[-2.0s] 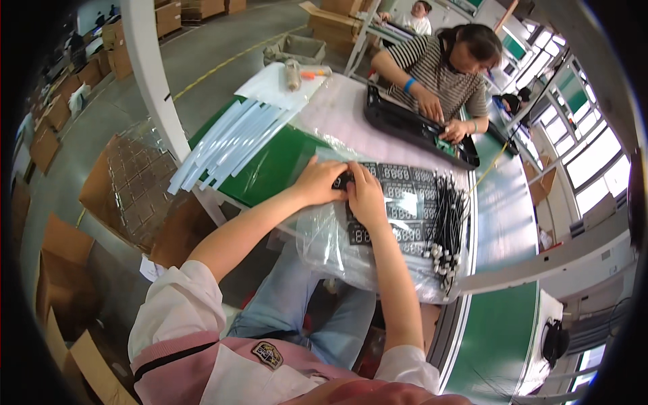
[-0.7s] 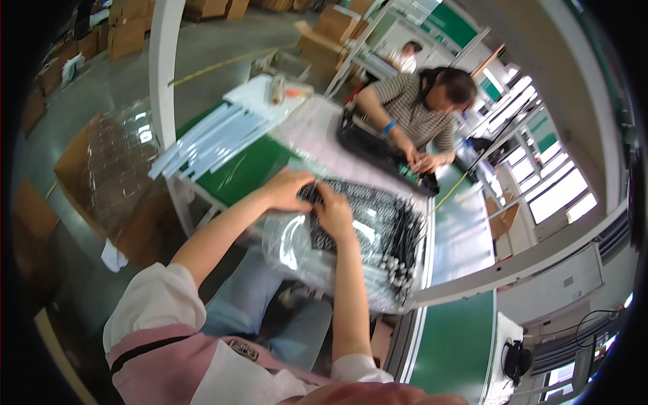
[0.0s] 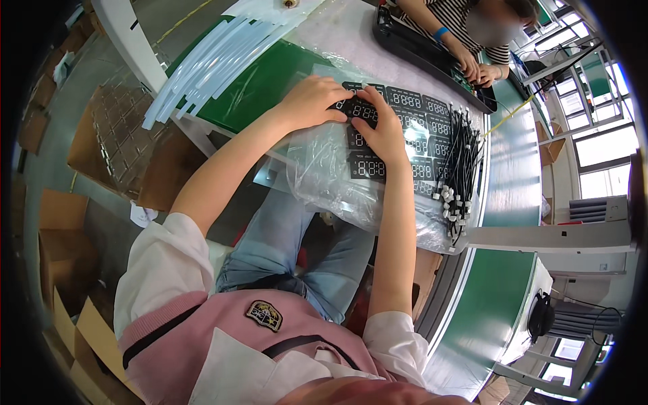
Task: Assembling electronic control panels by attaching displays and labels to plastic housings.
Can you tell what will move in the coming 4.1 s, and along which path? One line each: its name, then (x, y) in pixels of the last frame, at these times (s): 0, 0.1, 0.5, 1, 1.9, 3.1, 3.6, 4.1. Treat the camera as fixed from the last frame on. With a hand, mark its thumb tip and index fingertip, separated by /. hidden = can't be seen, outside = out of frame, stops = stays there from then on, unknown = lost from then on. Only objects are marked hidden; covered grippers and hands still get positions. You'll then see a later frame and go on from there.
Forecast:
black digit display label: (354, 109) (350, 106) (354, 105) (354, 96) (331, 104) (351, 107) (358, 104) (388, 93)
black digit display label: hidden hidden hidden hidden (337, 113) (345, 105) (348, 101) (305, 109)
left hand: (342, 119)/(350, 93) (342, 117)/(349, 92) (344, 110)/(348, 90) (351, 112)/(353, 97) (327, 110)/(324, 105) (340, 105)/(332, 102) (344, 100)/(337, 99) (287, 18)/outside
right hand: (358, 119)/(368, 86) (356, 118)/(365, 85) (370, 112)/(376, 88) (388, 106)/(410, 86) (354, 108)/(361, 95) (373, 107)/(379, 102) (379, 108)/(384, 107) (405, 106)/(406, 106)

